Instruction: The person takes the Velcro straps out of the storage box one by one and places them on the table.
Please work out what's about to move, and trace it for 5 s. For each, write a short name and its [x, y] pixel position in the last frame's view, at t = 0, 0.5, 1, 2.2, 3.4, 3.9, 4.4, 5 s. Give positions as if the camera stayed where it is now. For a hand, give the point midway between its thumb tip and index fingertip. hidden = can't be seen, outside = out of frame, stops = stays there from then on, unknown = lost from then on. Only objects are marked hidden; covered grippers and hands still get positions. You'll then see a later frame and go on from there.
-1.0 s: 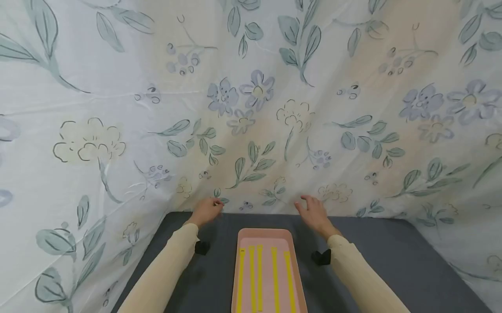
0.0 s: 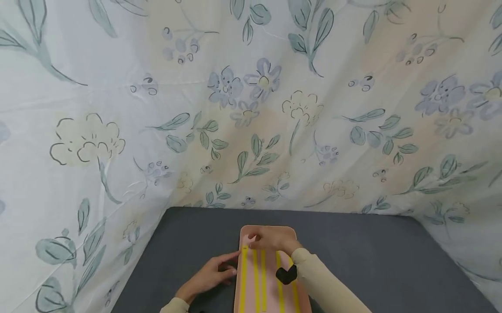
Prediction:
yellow Velcro strap: [243, 279] [243, 279] [243, 278] [246, 265] [248, 262] [254, 256] [262, 248] [279, 234]
right hand: [249, 243] [243, 254] [246, 255] [250, 238] [252, 236] [257, 229] [264, 221] [279, 205]

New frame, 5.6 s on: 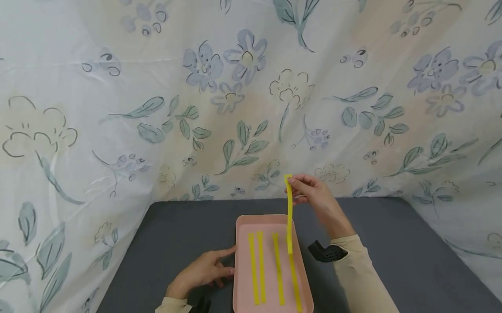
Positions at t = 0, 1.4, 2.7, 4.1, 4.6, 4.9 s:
yellow Velcro strap: [290, 214] [375, 248] [335, 262] [324, 264] [319, 264] [319, 264]
right hand: [289, 183] [324, 173] [315, 221] [313, 230] [316, 212] [306, 189]

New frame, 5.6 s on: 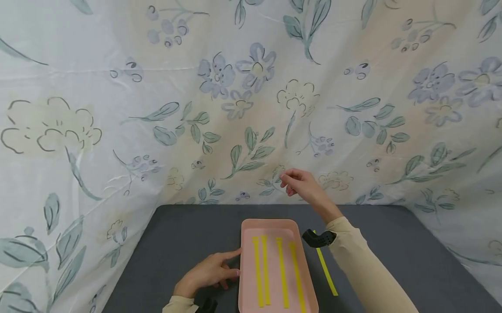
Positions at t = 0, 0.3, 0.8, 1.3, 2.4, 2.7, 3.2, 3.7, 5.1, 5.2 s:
yellow Velcro strap: [258, 271] [258, 271] [258, 271] [258, 271] [255, 272] [252, 268] [252, 258] [252, 232] [314, 198] [320, 199]
right hand: [281, 178] [270, 185] [260, 206] [257, 229] [254, 245] [252, 239] [253, 225] [261, 211] [322, 166] [327, 167]

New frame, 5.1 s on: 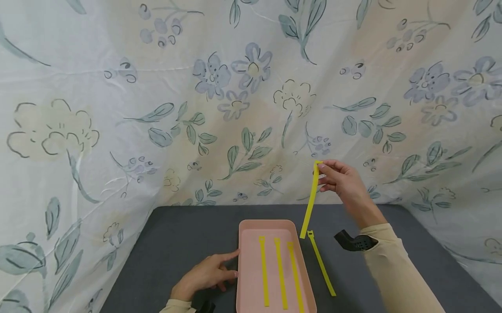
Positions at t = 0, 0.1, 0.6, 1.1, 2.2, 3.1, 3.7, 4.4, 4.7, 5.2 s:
yellow Velcro strap: [311, 200] [318, 201] [333, 205] [342, 237] [335, 260] stops
right hand: [319, 167] [325, 168] [341, 176] [340, 202] [326, 229] [323, 231] [326, 220] [308, 179] [289, 186] [265, 211]

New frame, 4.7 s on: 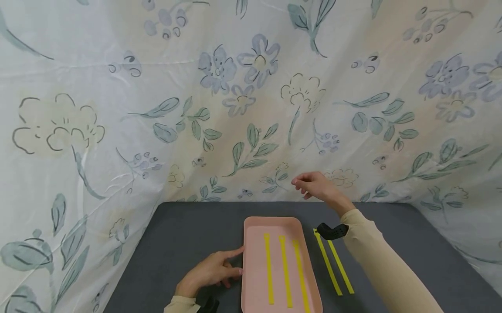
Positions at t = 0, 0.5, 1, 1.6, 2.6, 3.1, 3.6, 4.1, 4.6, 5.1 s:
yellow Velcro strap: [269, 269] [269, 269] [269, 269] [269, 269] [269, 269] [270, 271] [271, 271] [252, 253] [266, 238] [287, 238]
right hand: [296, 184] [271, 209] [265, 226] [267, 228] [269, 241] [270, 243] [269, 242] [265, 230] [272, 218] [279, 212]

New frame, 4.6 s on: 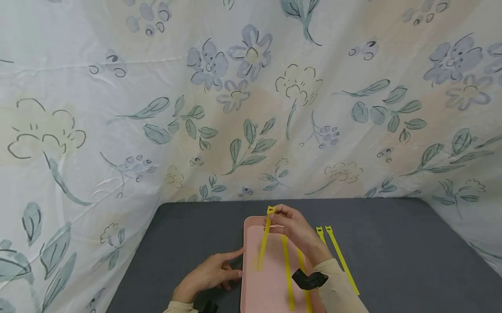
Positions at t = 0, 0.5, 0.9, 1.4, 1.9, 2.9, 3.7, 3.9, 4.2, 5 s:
yellow Velcro strap: [264, 238] [285, 237] [300, 233] [342, 222] [360, 223] [358, 249] [358, 254] [357, 254] [356, 256] [356, 258]
right hand: [271, 217] [278, 210] [294, 205] [333, 188] [351, 192] [346, 219] [345, 225] [346, 226] [345, 230] [346, 232]

